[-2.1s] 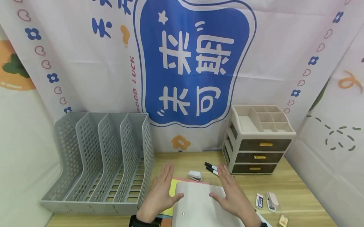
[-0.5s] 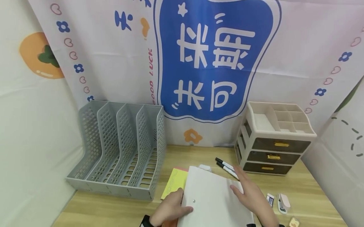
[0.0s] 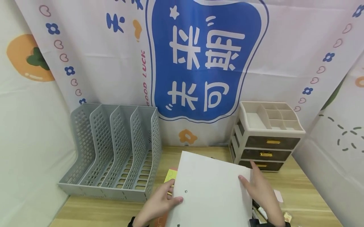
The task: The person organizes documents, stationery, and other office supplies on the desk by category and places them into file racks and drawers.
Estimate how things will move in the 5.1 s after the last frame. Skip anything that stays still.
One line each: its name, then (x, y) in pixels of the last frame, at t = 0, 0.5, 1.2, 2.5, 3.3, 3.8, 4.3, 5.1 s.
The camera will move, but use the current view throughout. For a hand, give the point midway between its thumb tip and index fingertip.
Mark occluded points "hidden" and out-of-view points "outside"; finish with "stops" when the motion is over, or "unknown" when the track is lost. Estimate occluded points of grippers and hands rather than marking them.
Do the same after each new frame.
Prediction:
beige binder folder: (213, 195) (210, 194) (196, 190) (138, 174) (107, 177) (87, 179) (74, 175) (83, 157)
left hand: (179, 191) (170, 192) (154, 192) (114, 197) (108, 193) (93, 188) (86, 185) (87, 180)
right hand: (239, 168) (241, 171) (233, 151) (177, 116) (133, 113) (97, 111) (83, 104) (90, 104)

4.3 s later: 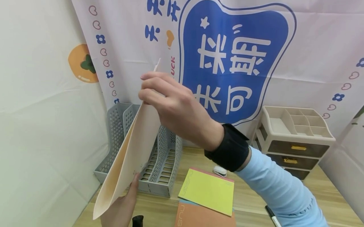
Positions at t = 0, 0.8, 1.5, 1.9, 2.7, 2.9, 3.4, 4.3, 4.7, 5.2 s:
beige binder folder: (132, 151) (136, 141) (142, 142) (141, 142) (137, 139) (135, 138) (131, 139) (138, 140) (141, 141) (141, 138)
left hand: (125, 169) (126, 166) (131, 168) (132, 162) (125, 157) (123, 156) (117, 158) (121, 159) (125, 158) (124, 158)
right hand: (140, 97) (138, 99) (147, 105) (143, 110) (139, 108) (139, 108) (135, 107) (141, 113) (147, 115) (173, 125)

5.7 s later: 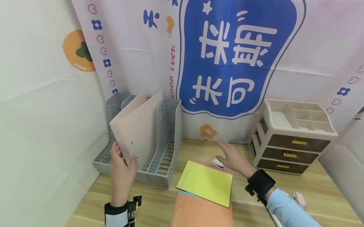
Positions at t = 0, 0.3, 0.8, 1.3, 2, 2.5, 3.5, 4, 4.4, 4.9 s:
yellow notebook with pink spine: (206, 183) (206, 183) (206, 183) (205, 182) (205, 177) (206, 176) (193, 161) (188, 158) (183, 155) (172, 150)
left hand: (120, 149) (127, 148) (167, 154) (172, 159) (175, 158) (182, 168) (168, 166) (166, 169) (164, 172) (157, 169)
right hand: (210, 150) (220, 168) (222, 178) (222, 175) (222, 167) (214, 165) (208, 152) (201, 145) (193, 138) (177, 132)

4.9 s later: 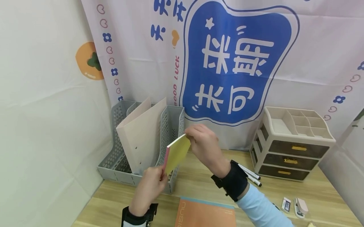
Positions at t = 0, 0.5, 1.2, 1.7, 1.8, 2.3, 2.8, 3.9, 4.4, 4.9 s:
yellow notebook with pink spine: (177, 153) (170, 150) (165, 145) (168, 144) (168, 143) (170, 143) (173, 152) (173, 154) stops
left hand: (162, 173) (155, 173) (154, 171) (157, 170) (158, 169) (162, 165) (165, 165) (167, 163) stops
right hand: (181, 135) (172, 131) (158, 135) (155, 143) (156, 143) (158, 141) (163, 143) (167, 143) stops

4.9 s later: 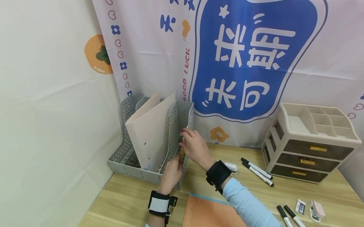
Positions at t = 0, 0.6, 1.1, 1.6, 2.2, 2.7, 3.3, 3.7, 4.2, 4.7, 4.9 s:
orange notebook with blue spine: (213, 212) (213, 212) (213, 212) (213, 212) (213, 212) (213, 212) (217, 219) (216, 218) (215, 214) (217, 205) (221, 200)
left hand: (177, 158) (175, 156) (174, 153) (196, 171) (203, 185) (204, 199) (198, 200) (199, 200) (195, 193) (192, 185) (193, 184)
right hand: (175, 139) (181, 139) (204, 162) (226, 200) (229, 214) (230, 214) (226, 212) (225, 210) (229, 199) (232, 198) (234, 190)

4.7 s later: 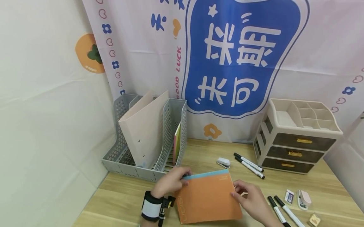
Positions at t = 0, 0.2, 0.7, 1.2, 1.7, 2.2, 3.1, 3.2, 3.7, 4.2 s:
orange notebook with blue spine: (209, 197) (212, 192) (211, 176) (202, 160) (187, 145) (166, 143) (160, 134) (161, 134) (169, 133) (173, 136)
left hand: (186, 181) (187, 179) (187, 182) (185, 175) (177, 159) (161, 152) (157, 152) (157, 152) (161, 152) (166, 152)
right hand: (224, 190) (226, 183) (219, 162) (206, 144) (185, 136) (162, 134) (152, 137) (151, 138) (156, 138) (163, 138)

